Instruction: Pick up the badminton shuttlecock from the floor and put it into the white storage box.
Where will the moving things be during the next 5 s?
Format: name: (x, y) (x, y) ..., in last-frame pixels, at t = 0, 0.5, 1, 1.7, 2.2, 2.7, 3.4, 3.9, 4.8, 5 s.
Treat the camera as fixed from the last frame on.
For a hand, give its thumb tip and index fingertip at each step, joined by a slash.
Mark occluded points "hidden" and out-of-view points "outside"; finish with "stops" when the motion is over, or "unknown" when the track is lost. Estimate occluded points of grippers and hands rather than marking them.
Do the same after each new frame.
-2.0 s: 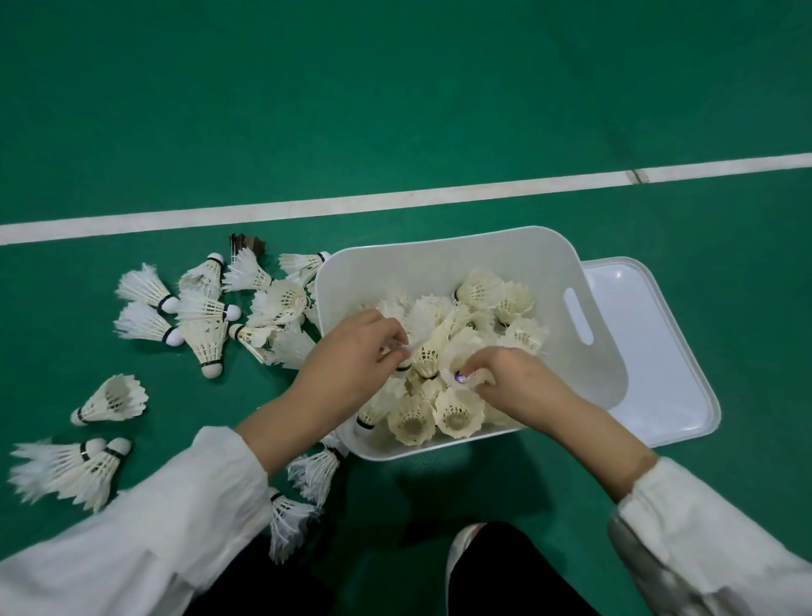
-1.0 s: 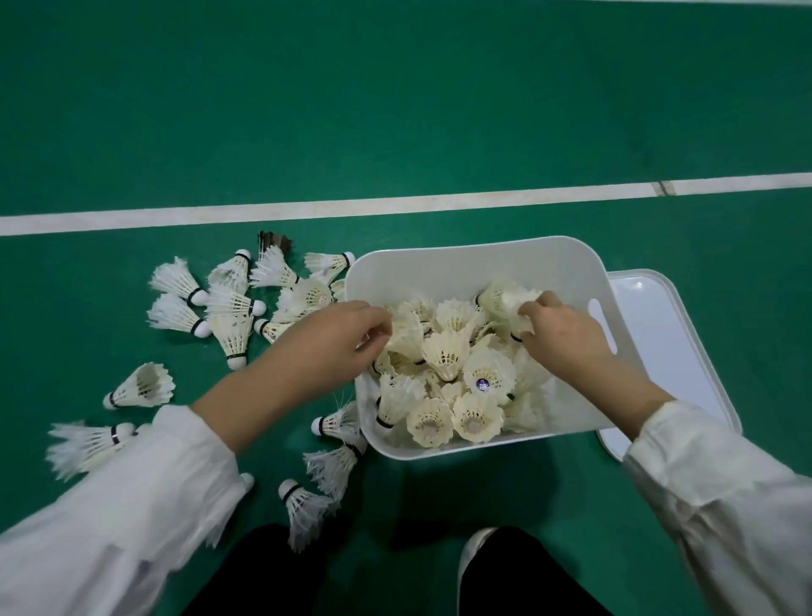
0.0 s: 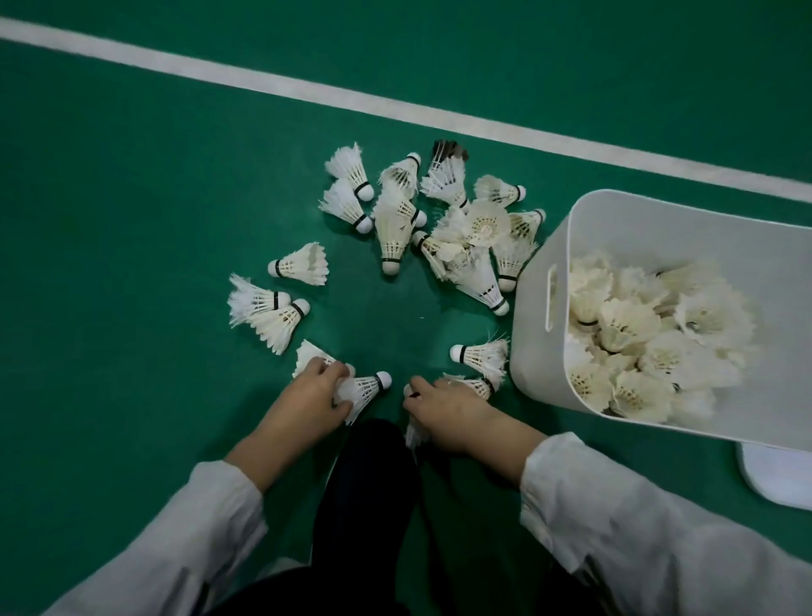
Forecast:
white feather shuttlecock: (415, 417) (409, 372) (416, 333) (649, 202) (629, 350) (647, 386) hidden hidden hidden hidden
white feather shuttlecock: (317, 362) (317, 362) (399, 332) (536, 179) (691, 257) (662, 282) (602, 310) hidden hidden hidden
white feather shuttlecock: (362, 391) (357, 394) (371, 373) (491, 265) (645, 328) (620, 344) (621, 310) (654, 312) (615, 314) (637, 296)
left hand: (349, 397)/(348, 369) (347, 356)/(345, 330) (396, 335)/(411, 286) (540, 182)/(524, 183) (708, 262)/(687, 255) (680, 287)/(665, 278) (657, 245)/(666, 235) (687, 270)/(695, 259) (494, 295)/(489, 298) (497, 295)/(494, 299)
right hand: (423, 421)/(412, 396) (437, 360)/(419, 345) (449, 335)/(431, 317) (652, 223)/(640, 227) (629, 359)/(641, 375) (687, 321)/(673, 302) (630, 322)/(625, 323) (650, 303)/(666, 250) (622, 327)/(625, 328) (640, 313)/(653, 317)

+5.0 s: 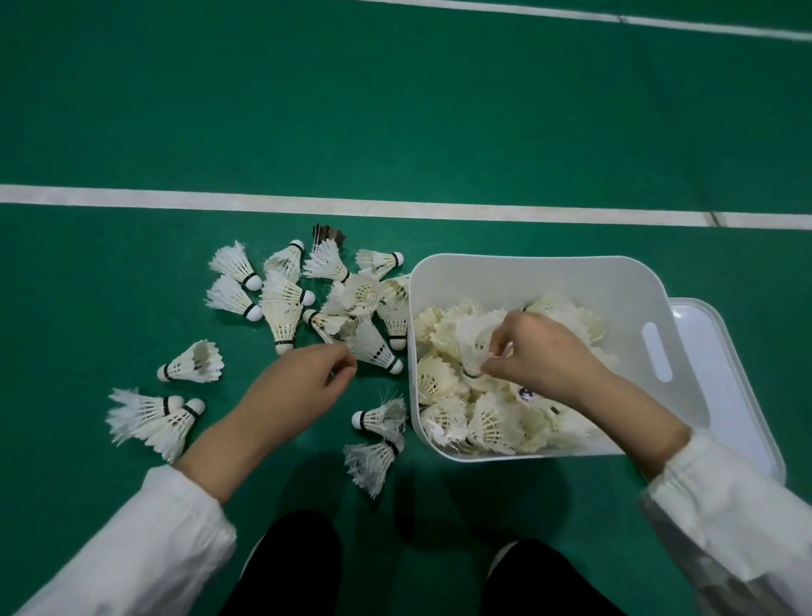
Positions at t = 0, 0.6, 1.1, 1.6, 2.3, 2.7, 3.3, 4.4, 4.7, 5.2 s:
white feather shuttlecock: (477, 340) (476, 359) (474, 374) (474, 374) (474, 374) (474, 374) hidden hidden hidden hidden
cream feather shuttlecock: (282, 323) (282, 323) (291, 322) (294, 348) (221, 309) (190, 334) (258, 264) (461, 299) (470, 299) (484, 301)
cream feather shuttlecock: (193, 363) (193, 363) (193, 363) (193, 363) (202, 363) (207, 364) (268, 310) (479, 349) (487, 341) (537, 306)
white feather shuttlecock: (372, 345) (372, 345) (359, 323) (356, 350) (305, 365) (291, 347) (329, 287) (484, 316) hidden hidden
left hand: (354, 365)/(356, 368) (337, 370)/(338, 371) (280, 318)/(282, 287) (280, 340)/(276, 338) (215, 311)/(205, 324) (194, 360)/(183, 351) (254, 277)/(235, 293) (485, 314)/(463, 323) (491, 309)/(470, 321) (506, 313)/(488, 311)
right hand: (480, 356)/(494, 356) (402, 338)/(400, 327) (338, 356)/(327, 324) (353, 369)/(348, 359) (305, 368)/(305, 360) (286, 356)/(290, 357) (329, 304)/(328, 306) (495, 333)/(485, 328) (536, 329)/(516, 321) (548, 330)/(548, 331)

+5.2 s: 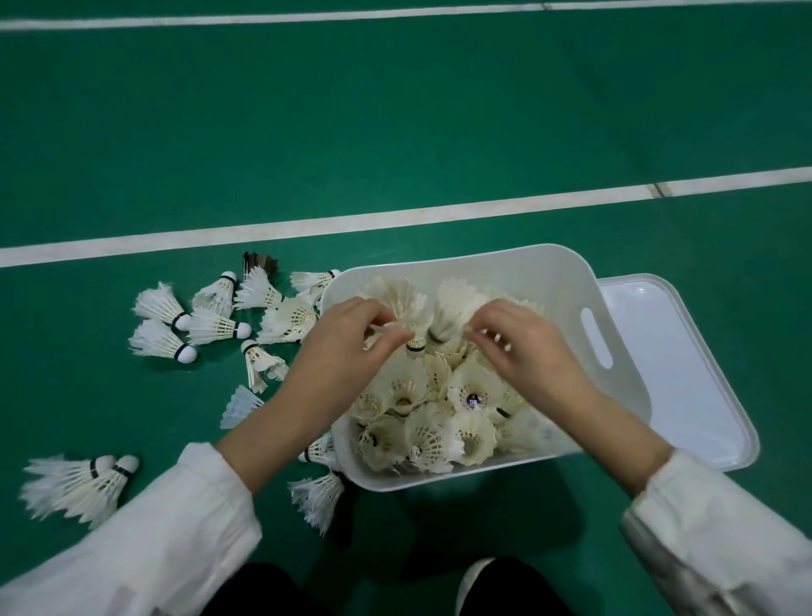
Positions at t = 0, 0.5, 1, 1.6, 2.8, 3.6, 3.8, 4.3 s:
cream feather shuttlecock: (403, 311) (397, 326) (431, 349) (475, 381) hidden hidden hidden hidden
cream feather shuttlecock: (454, 310) (465, 297) stops
bluish-white plastic shuttlecock: (242, 408) (242, 408) (242, 408) hidden (219, 421) (179, 422) (177, 426) (180, 385)
frayed white shuttlecock: (63, 481) (63, 481) (63, 481) (63, 481) (63, 481) (6, 496) (24, 492) (35, 392)
cream feather shuttlecock: (104, 490) (104, 490) (104, 490) (104, 490) (104, 490) (93, 494) (104, 480) (116, 412)
left hand: (411, 324)/(398, 324) (394, 343)/(390, 339) (431, 361)/(426, 356) (338, 371)/(344, 372) (41, 501)/(34, 510) (16, 517)/(28, 509) (99, 491)/(66, 504) (90, 422)/(80, 422)
right hand: (466, 334)/(468, 335) (471, 317)/(461, 309) (446, 356)/(447, 339) (474, 399)/(470, 387) (238, 421)/(221, 403) (194, 426)/(198, 428) (187, 429)/(197, 430) (191, 390)/(201, 391)

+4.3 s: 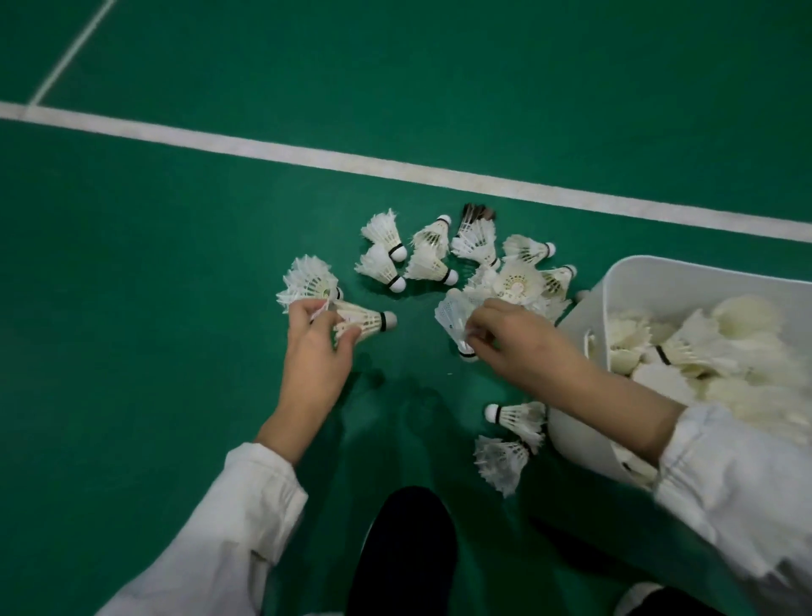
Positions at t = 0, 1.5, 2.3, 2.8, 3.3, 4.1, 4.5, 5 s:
bluish-white plastic shuttlecock: (459, 321) (624, 439) stops
frayed white shuttlecock: (311, 283) (730, 264) (635, 348) (645, 366) (638, 360) hidden hidden hidden
cream feather shuttlecock: (362, 321) (712, 347) (730, 333) (648, 296) (635, 306) (644, 308) stops
white feather shuttlecock: (430, 267) (430, 267) (430, 267) (430, 267) (430, 267) (430, 267) (439, 283) (386, 312)
white feather shuttlecock: (518, 282) (518, 282) (518, 282) (518, 282) (518, 282) (521, 274) (508, 269) (496, 264)
left hand: (357, 325)/(342, 321) (758, 362)/(735, 340) (617, 388)/(636, 380) (667, 356)/(658, 341) (504, 321)/(495, 327) (411, 274)/(409, 258) (429, 271)/(427, 279) (379, 276)/(373, 285)
right hand: (466, 329)/(467, 332) (734, 396)/(764, 318) (761, 355)/(760, 362) (672, 316)/(667, 315) (674, 303)/(668, 291) (507, 314)/(508, 284) (526, 292)/(509, 280) (498, 268)/(496, 269)

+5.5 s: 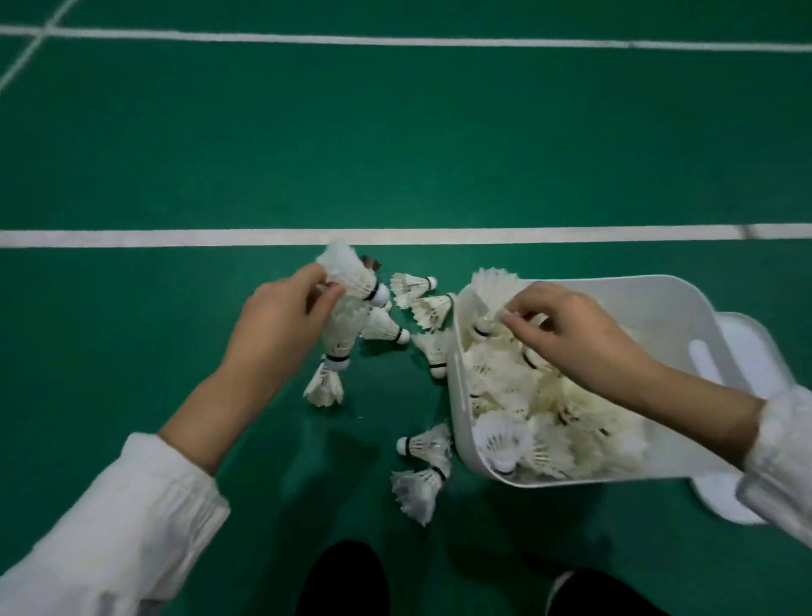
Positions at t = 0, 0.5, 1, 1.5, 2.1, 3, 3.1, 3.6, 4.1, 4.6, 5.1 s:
white feather shuttlecock: (351, 273) (546, 295) (568, 323) (587, 329) (544, 362) hidden hidden hidden hidden hidden hidden
white feather shuttlecock: (343, 333) (542, 364) (563, 383) (566, 367) (539, 338) (650, 320) (628, 330) (623, 338) (617, 345) stops
white feather shuttlecock: (492, 300) (557, 423) (559, 430) (559, 430) (559, 430) (559, 430) (559, 430) (559, 430) hidden hidden hidden
crumpled feather shuttlecock: (325, 385) (325, 385) (325, 385) (325, 385) (325, 385) (325, 385) (325, 385) (325, 385) (325, 385) (329, 377) (273, 333)
white feather shuttlecock: (383, 328) (383, 328) (383, 328) (383, 328) (383, 328) (383, 328) (383, 328) (383, 328) (383, 328) (376, 338) (347, 326)
left hand: (341, 285)/(326, 303) (560, 311)/(535, 322) (584, 339)/(564, 340) (589, 328)/(564, 319) (533, 350)/(525, 345) (562, 363)/(562, 356) (543, 364)/(540, 367) (453, 377)/(449, 378) (304, 413)/(308, 413) (320, 382)/(314, 368) (268, 319)/(260, 321)
right hand: (500, 311)/(497, 322) (559, 433)/(555, 438) (600, 352)/(589, 302) (603, 331)/(607, 330) (564, 380)/(550, 377) (658, 332)/(652, 333) (641, 341)/(632, 341) (577, 351)/(564, 344) (387, 369)/(384, 367) (393, 341)/(369, 326) (355, 328)/(352, 330)

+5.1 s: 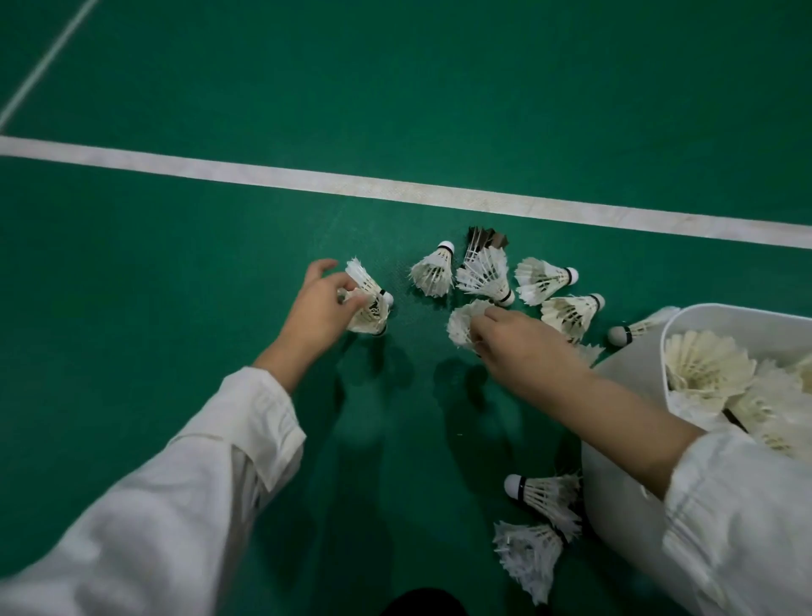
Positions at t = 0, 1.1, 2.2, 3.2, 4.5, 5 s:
white feather shuttlecock: (365, 281) outside outside outside outside outside
crumpled feather shuttlecock: (369, 314) outside outside outside hidden hidden
white feather shuttlecock: (468, 325) outside outside hidden hidden hidden
left hand: (368, 298)/(357, 297) outside outside outside (599, 459)/(589, 457) (509, 549)/(507, 504)
right hand: (482, 332)/(475, 333) outside outside outside outside (559, 520)/(543, 503)

